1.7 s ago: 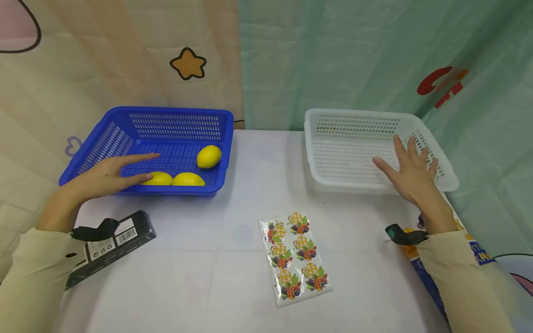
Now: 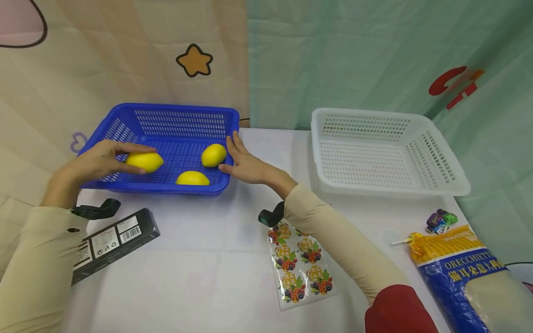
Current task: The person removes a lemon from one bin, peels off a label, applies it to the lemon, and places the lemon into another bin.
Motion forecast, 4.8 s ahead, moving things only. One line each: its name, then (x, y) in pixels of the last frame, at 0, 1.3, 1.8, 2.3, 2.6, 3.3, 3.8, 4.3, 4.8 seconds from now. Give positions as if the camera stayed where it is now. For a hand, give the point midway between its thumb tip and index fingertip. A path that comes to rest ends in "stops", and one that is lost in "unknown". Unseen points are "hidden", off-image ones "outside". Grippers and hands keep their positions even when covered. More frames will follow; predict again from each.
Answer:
yellow lemon: (146, 163) (247, 158) (275, 175) (279, 188) stops
sheet of fruit stickers: (301, 263) (301, 263) (301, 263) (301, 263) (301, 263) (300, 262) (298, 245) (298, 236) (298, 236)
fruit label sticker: (281, 234) (281, 234) (281, 234) (281, 234) (281, 234) (281, 234) (280, 219) (280, 211) (281, 212)
fruit label sticker: (304, 225) (304, 225) (304, 225) (304, 225) (304, 225) (306, 228) (308, 212) (310, 203) (310, 204)
left hand: (145, 162) (248, 157) (277, 175) (281, 188) (280, 189) (282, 191) (282, 186) (282, 201) (280, 204)
right hand: (220, 150) (254, 156) (275, 173) (280, 188) (283, 190) (299, 232) (301, 218) stops

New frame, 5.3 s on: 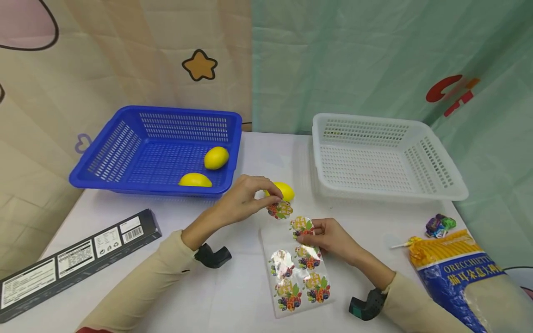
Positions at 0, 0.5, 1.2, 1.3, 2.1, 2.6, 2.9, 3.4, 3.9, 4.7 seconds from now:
fruit label sticker: (280, 209) (281, 206) (280, 192) (279, 191) (280, 192) (280, 193) (280, 190) (283, 194) (285, 195) (287, 201)
left hand: (279, 201) (277, 199) (266, 190) (266, 191) (265, 193) (266, 191) (267, 191) (278, 205) stops
right hand: (299, 241) (311, 214) (295, 194) (288, 192) (274, 191) (273, 192) (273, 190) (271, 196) (272, 199) (277, 198)

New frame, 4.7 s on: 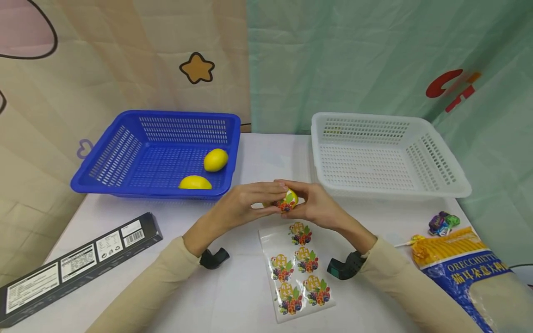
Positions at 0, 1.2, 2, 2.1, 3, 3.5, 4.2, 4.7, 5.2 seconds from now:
yellow lemon: (286, 199) (281, 199) (285, 188) (292, 182) (351, 177) (346, 183) (337, 180) stops
fruit label sticker: (286, 202) (284, 201) (288, 189) (295, 183) (353, 178) (347, 182) (340, 179) stops
left hand: (279, 207) (283, 205) (290, 190) (298, 184) (356, 181) (349, 182) (343, 171) (266, 157) (199, 175)
right hand: (277, 199) (288, 199) (446, 158) unknown

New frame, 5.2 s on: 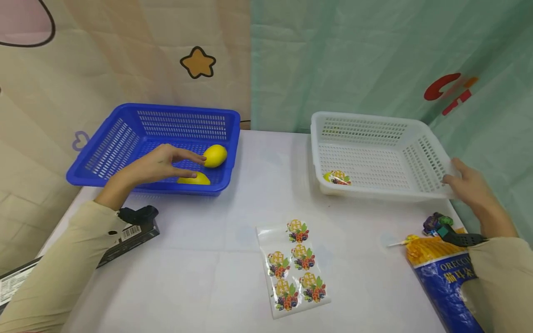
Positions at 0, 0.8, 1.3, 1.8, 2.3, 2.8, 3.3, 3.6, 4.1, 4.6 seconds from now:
yellow lemon: (194, 179) (194, 179) (198, 178) (189, 170) (189, 152) (225, 157) (267, 169) (279, 180) (283, 193) (284, 194)
left hand: (198, 171) (190, 178) (192, 176) (184, 169) (183, 152) (220, 157) (262, 168) (279, 180) (280, 191) (281, 195)
right hand: (451, 164) (283, 129) (224, 154) (224, 155) (224, 155) (237, 156) (267, 166) (281, 179) (283, 192) (299, 199)

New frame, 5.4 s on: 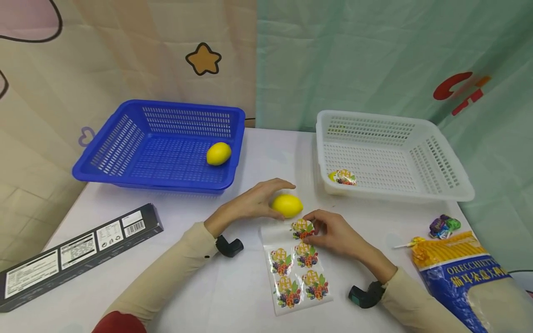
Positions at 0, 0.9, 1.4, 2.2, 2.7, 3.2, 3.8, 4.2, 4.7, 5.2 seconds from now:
sheet of fruit stickers: (296, 265) (294, 261) (292, 259) (290, 256) (287, 257) (283, 250) (289, 279) stops
fruit label sticker: (302, 228) (300, 224) (301, 222) (298, 221) (296, 225) (297, 215) (290, 203) (288, 205) (289, 208) (289, 209)
left hand: (288, 203) (295, 217) (295, 217) (295, 215) (293, 217) (295, 208) (288, 195) (285, 197) (285, 201) (286, 201)
right hand: (301, 234) (303, 235) (301, 236) (300, 237) (298, 241) (301, 225) (304, 258) (317, 215) (282, 209) (281, 212)

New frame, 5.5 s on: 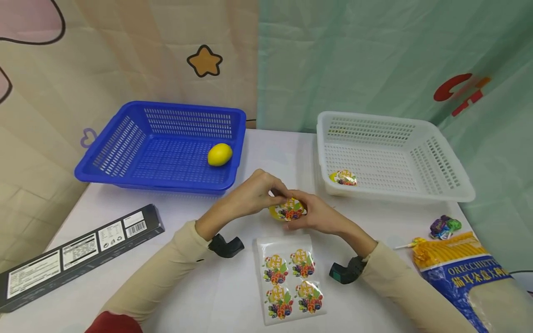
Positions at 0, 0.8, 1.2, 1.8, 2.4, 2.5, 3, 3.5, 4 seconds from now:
yellow lemon: (286, 209) (284, 212) (284, 212) (288, 210) (288, 206) (287, 204) (288, 198) stops
fruit label sticker: (291, 210) (288, 212) (289, 212) (293, 210) (295, 206) (295, 204) (297, 201) stops
left hand: (287, 201) (287, 202) (287, 203) (287, 207) (292, 207) (293, 207) (296, 202) stops
right hand: (278, 211) (275, 210) (275, 211) (279, 211) (285, 205) (285, 203) (289, 196) (291, 189) (296, 189)

